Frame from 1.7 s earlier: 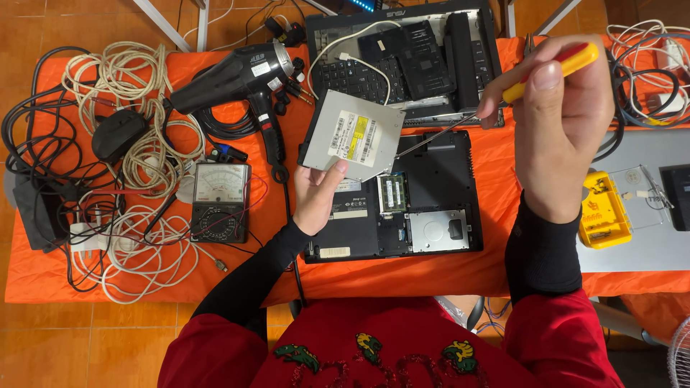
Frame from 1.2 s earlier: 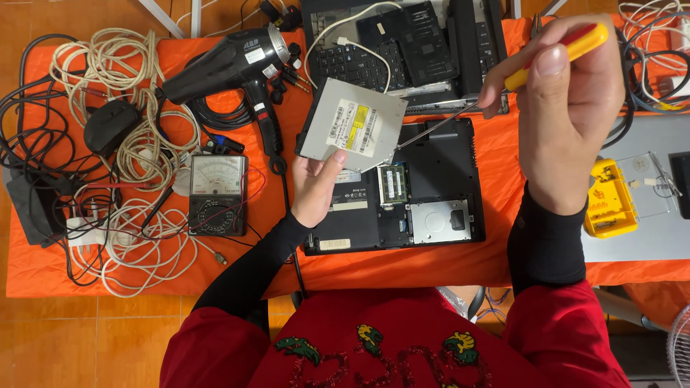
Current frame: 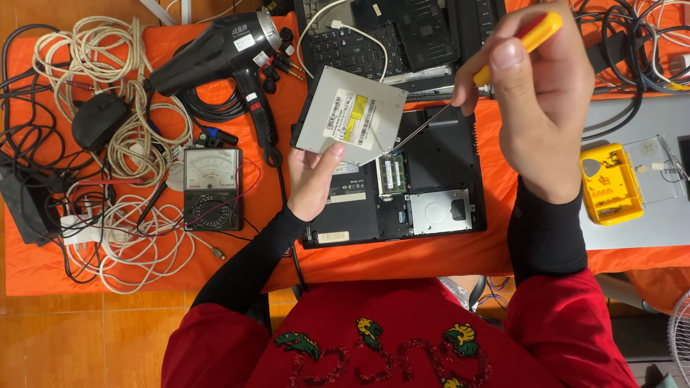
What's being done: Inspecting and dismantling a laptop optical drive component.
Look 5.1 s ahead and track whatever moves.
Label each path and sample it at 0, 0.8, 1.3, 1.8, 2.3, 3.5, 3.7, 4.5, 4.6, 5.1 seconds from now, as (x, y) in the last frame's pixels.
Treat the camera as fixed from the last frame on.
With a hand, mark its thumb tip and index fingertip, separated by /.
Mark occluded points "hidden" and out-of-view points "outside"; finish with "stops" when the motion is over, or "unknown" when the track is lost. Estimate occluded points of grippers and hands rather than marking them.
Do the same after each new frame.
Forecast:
right hand: (505, 49)/(496, 56) (493, 53)/(488, 59) (491, 50)/(487, 56) (491, 51)/(486, 60) (496, 51)/(492, 57) (505, 43)/(498, 56) (510, 41)/(500, 54) (508, 39)/(496, 55) stops

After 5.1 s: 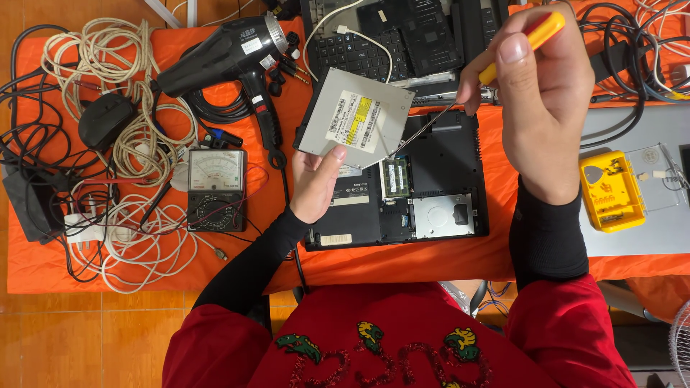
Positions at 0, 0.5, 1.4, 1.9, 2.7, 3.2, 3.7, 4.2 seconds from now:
silver laptop optical drive: (356, 119) (354, 118) (354, 116) (350, 113) stops
yellow and red handled screwdriver: (488, 74) (487, 78) (474, 86) (451, 110) (431, 115) stops
right hand: (510, 42)/(505, 58) (510, 46)/(505, 59) (483, 64)/(493, 67) (434, 116)/(461, 73) (433, 117)/(433, 85) (424, 122)/(438, 89) (434, 106)/(439, 73) (441, 108)/(438, 73)

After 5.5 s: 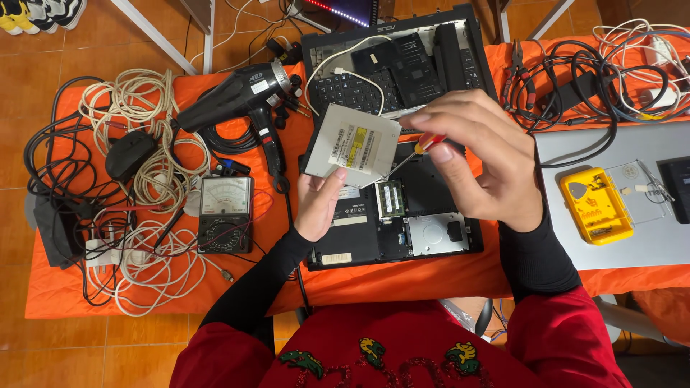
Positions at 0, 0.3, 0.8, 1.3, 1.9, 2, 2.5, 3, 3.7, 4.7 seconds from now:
right hand: (424, 145)/(420, 120) (414, 155)/(422, 132) (413, 158)/(420, 131) (413, 153)/(420, 129) (424, 149)/(422, 123) (426, 144)/(423, 121) (418, 148)/(419, 126) (414, 155)/(417, 137) (410, 161)/(414, 129) (413, 151)/(414, 117)

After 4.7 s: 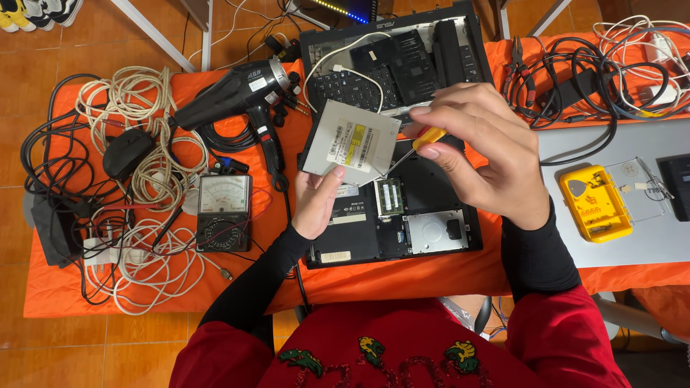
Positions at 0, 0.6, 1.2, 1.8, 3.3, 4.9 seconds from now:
silver laptop optical drive: (351, 143) (353, 144) (355, 140) (359, 138) (361, 140) (375, 111)
yellow and red handled screwdriver: (420, 142) (425, 143) (434, 137) (672, 94) outside hidden
left hand: (338, 172)/(339, 151) (339, 173)/(342, 154) (339, 172)/(341, 152) (344, 166)/(346, 145) (342, 169)/(352, 154) (368, 148)/(365, 122)
right hand: (416, 147)/(417, 112) (416, 149)/(426, 114) (439, 132)/(448, 91) outside outside unknown

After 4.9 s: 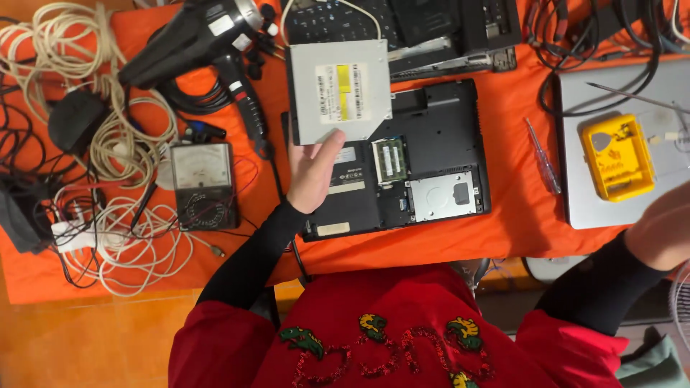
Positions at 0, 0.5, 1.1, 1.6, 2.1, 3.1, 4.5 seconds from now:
silver laptop optical drive: (340, 92) (319, 78) (306, 73) (307, 67) (314, 77) (318, 80) (325, 81)
yellow and red handled screwdriver: hidden outside (513, 12) (509, 23) (431, 54) (412, 71) (398, 77)
left hand: (337, 136)/(329, 105) (318, 117)/(317, 90) (305, 116)/(301, 87) (303, 111)/(300, 82) (307, 119)/(302, 91) (311, 125)/(305, 92) (317, 123)/(314, 97)

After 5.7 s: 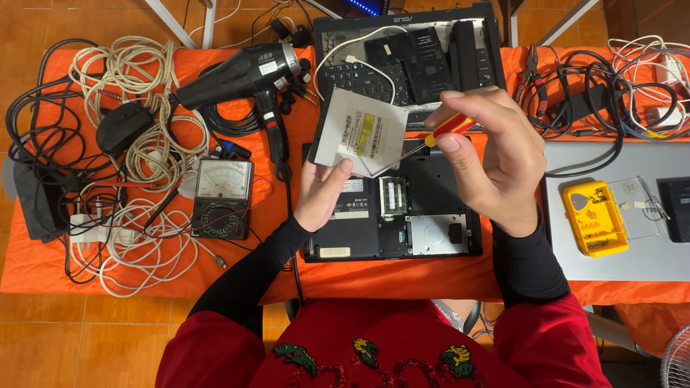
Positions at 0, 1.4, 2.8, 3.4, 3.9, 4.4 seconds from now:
yellow and red handled screwdriver: (433, 139) (427, 138) (424, 143) (418, 144) (419, 146) (417, 151)
right hand: (437, 134)/(450, 98) (420, 141)/(435, 113) (422, 143)/(426, 113) (414, 148)/(422, 122) (415, 148)/(421, 124) (418, 147)/(421, 133)

